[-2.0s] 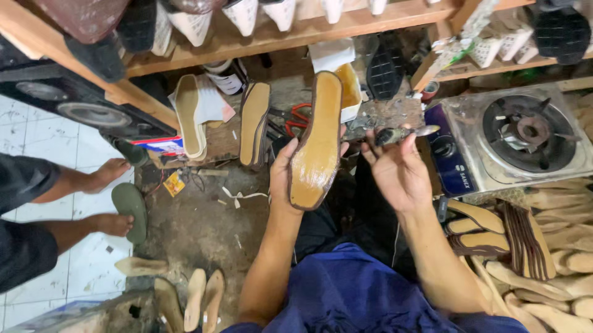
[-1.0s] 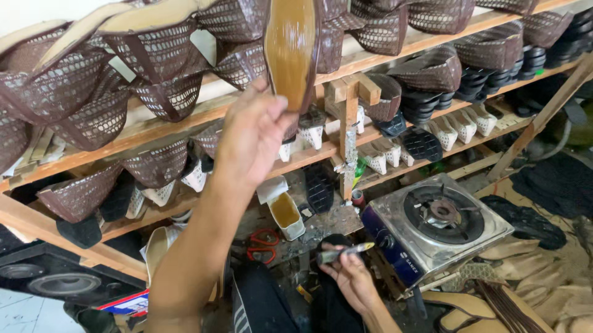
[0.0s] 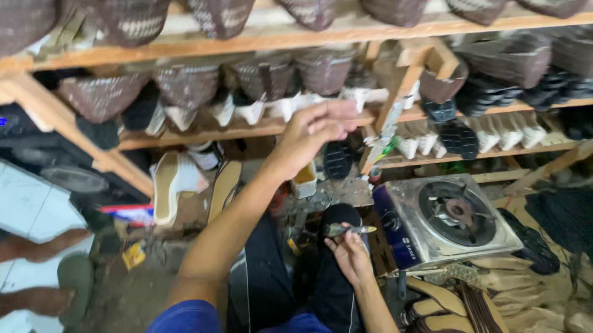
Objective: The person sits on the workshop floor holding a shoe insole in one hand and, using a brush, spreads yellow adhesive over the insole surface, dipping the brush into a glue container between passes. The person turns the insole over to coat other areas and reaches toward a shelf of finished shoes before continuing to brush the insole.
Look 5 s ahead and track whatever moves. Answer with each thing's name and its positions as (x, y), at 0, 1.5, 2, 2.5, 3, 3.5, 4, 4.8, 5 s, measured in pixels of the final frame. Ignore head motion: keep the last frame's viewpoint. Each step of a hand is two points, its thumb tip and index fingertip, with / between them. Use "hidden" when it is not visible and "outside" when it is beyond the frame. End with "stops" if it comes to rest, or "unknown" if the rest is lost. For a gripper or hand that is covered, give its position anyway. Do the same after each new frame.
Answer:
glue brush with yellow-tipped handle: (350, 229) (343, 229) (343, 229) (342, 228) (344, 211) (305, 170) (317, 168) (287, 239) (289, 251)
tan insole with brown edging: (224, 190) (258, 135) (259, 132) (257, 131) (273, 204) (237, 248) (247, 237) (260, 209) (256, 211)
left hand: (334, 131)/(344, 111) (244, 156)/(273, 147) (246, 152)/(273, 141) (247, 150)/(273, 138) (265, 233)/(273, 216) (223, 268)/(238, 235) (230, 233)/(246, 210) (252, 209)/(255, 182) (250, 208)/(251, 183)
right hand: (350, 234)/(344, 225) (342, 233)/(336, 225) (342, 233)/(336, 225) (341, 232)/(336, 224) (337, 214)/(335, 209) (302, 177)/(305, 172) (312, 176)/(321, 176) (274, 245)/(268, 239) (275, 251)/(266, 244)

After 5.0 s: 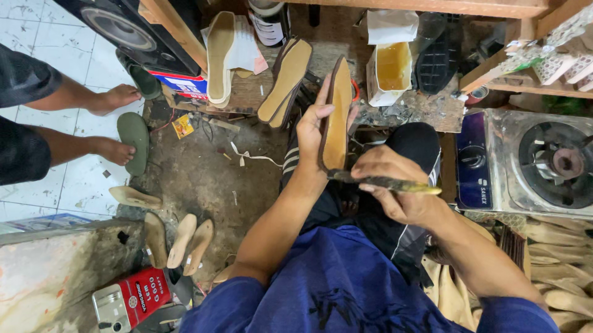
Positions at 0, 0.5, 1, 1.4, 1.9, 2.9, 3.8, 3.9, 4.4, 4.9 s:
glue brush with yellow-tipped handle: (385, 183) (375, 188) (430, 69) (410, 63) (436, 80) (404, 158) (350, 229) (376, 161) (361, 154) (373, 182)
tan insole with brown edging: (337, 115) (328, 105) (327, 122) (309, 159) (340, 157) (331, 117) (323, 104) (328, 103) (338, 108) (305, 106)
left hand: (328, 108)/(333, 74) (312, 104)/(317, 69) (303, 123)/(319, 94) (269, 140)/(306, 122) (322, 151)/(350, 114) (317, 115)/(333, 79) (307, 108)/(310, 68) (310, 109)/(317, 66) (316, 116)/(338, 74) (286, 111)/(296, 66)
right hand: (365, 177)/(357, 167) (361, 174)/(360, 165) (416, 78)/(422, 70) (402, 79)/(413, 76) (411, 92)/(408, 83) (376, 162)/(374, 153) (333, 204)/(332, 198) (351, 160)/(347, 152) (354, 144)/(354, 133) (355, 192)/(350, 184)

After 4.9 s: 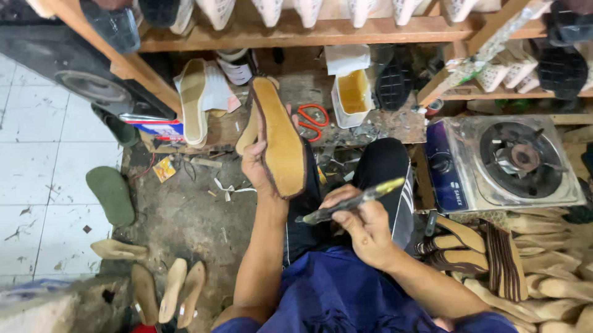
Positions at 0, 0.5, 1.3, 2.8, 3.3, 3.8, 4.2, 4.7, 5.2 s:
glue brush with yellow-tipped handle: (350, 202) (402, 176) (478, 201) (401, 185) (408, 179) (467, 106) (472, 102) (468, 105) (457, 125)
tan insole with brown edging: (278, 139) (343, 183) (438, 96) hidden hidden hidden hidden hidden hidden
tan insole with brown edging: (247, 134) (247, 134) (247, 134) (247, 134) (257, 105) (257, 118) (253, 148) (284, 156) (279, 159)
left hand: (261, 146)/(265, 104) (326, 172)/(351, 150) (376, 152)/(390, 115) outside (256, 123)/(241, 107) (259, 141)/(245, 123) (256, 157)/(239, 146) (287, 168)/(284, 139) (277, 168)/(276, 141)
right hand: (336, 213)/(330, 206) (408, 184)/(390, 170) (482, 206)/(476, 192) (407, 188)/(399, 180) (415, 180)/(405, 172) (437, 116)/(446, 104) (442, 112)/(463, 84) (446, 117)/(454, 96) (434, 132)/(450, 106)

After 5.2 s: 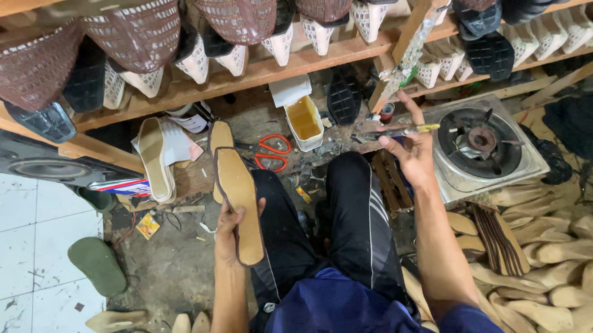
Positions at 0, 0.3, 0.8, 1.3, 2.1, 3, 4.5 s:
glue brush with yellow-tipped handle: (400, 131) (405, 100) (410, 96) (398, 121) (319, 107) (323, 143) (308, 235)
tan insole with brown edging: (240, 203) (248, 204) (245, 212) (237, 207) (251, 227) (277, 218) (246, 178)
left hand: (241, 213)/(236, 184) (237, 206)/(240, 178) (233, 213)/(237, 192) (219, 216)/(233, 188) (228, 221)/(238, 194) (259, 218)/(270, 172) (232, 188)/(233, 156)
right hand: (382, 142)/(390, 116) (393, 106)/(395, 85) (399, 100)/(394, 91) (376, 126)/(380, 111) (318, 118)/(319, 109) (300, 157)/(298, 150) (292, 230)/(285, 223)

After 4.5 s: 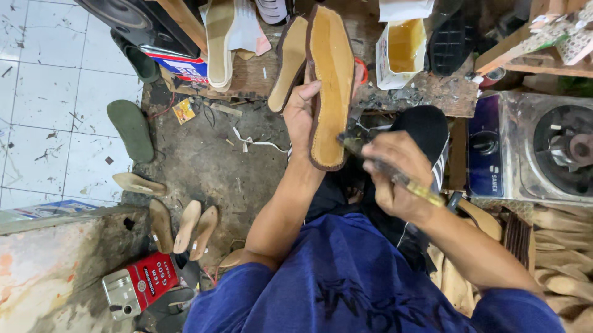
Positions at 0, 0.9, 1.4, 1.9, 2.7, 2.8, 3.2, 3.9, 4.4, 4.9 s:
glue brush with yellow-tipped handle: (389, 170) (421, 47) (487, 48) (411, 117) (379, 172) (392, 178) (387, 196) (399, 135) (474, 53) (370, 219)
tan insole with brown edging: (331, 88) (294, 146) (338, 135) (351, 124) (337, 105) (335, 103) (329, 89) (346, 103) (361, 113) (334, 72)
left hand: (315, 92)/(329, 55) (262, 140)/(296, 116) (311, 137)/(339, 98) (311, 107)/(356, 86) (314, 93)/(350, 68) (310, 91)/(346, 67) (302, 79)/(340, 62) (327, 91)/(348, 66) (333, 107)/(373, 86) (302, 65)/(347, 33)
right hand: (369, 159)/(370, 149) (412, 62)/(425, 56) (451, 67)/(450, 58) (380, 127)/(379, 116) (360, 163)/(358, 155) (370, 169)/(366, 162) (362, 184)/(364, 176) (370, 134)/(370, 126) (437, 56)/(440, 47) (351, 217)/(345, 205)

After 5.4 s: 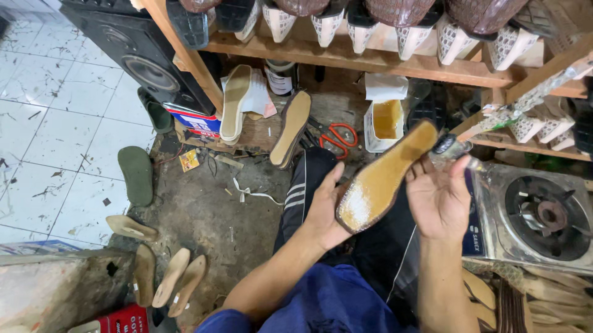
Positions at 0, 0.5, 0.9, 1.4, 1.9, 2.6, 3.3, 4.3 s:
glue brush with yellow-tipped handle: (457, 152) (473, 170) (422, 194) (410, 198) (414, 199) (433, 163) (409, 119) (409, 180)
tan insole with brown edging: (385, 177) (311, 92) (217, 0) outside hidden hidden hidden hidden
tan insole with brown edging: (291, 128) (291, 128) (291, 128) (291, 128) (291, 128) (293, 132) (304, 194) (355, 180)
left hand: (346, 170)/(379, 166) (257, 163)/(276, 114) (180, 61)/(197, 23) outside (275, 83)/(271, 66) (297, 137)/(281, 118) (279, 180)/(305, 163) (332, 155)/(364, 132)
right hand: (469, 160)/(447, 152) (482, 176)/(467, 153) (424, 198)/(418, 189) (414, 201)/(408, 193) (417, 203)/(411, 195) (424, 165)/(423, 161) (400, 132)/(409, 129) (383, 184)/(382, 175)

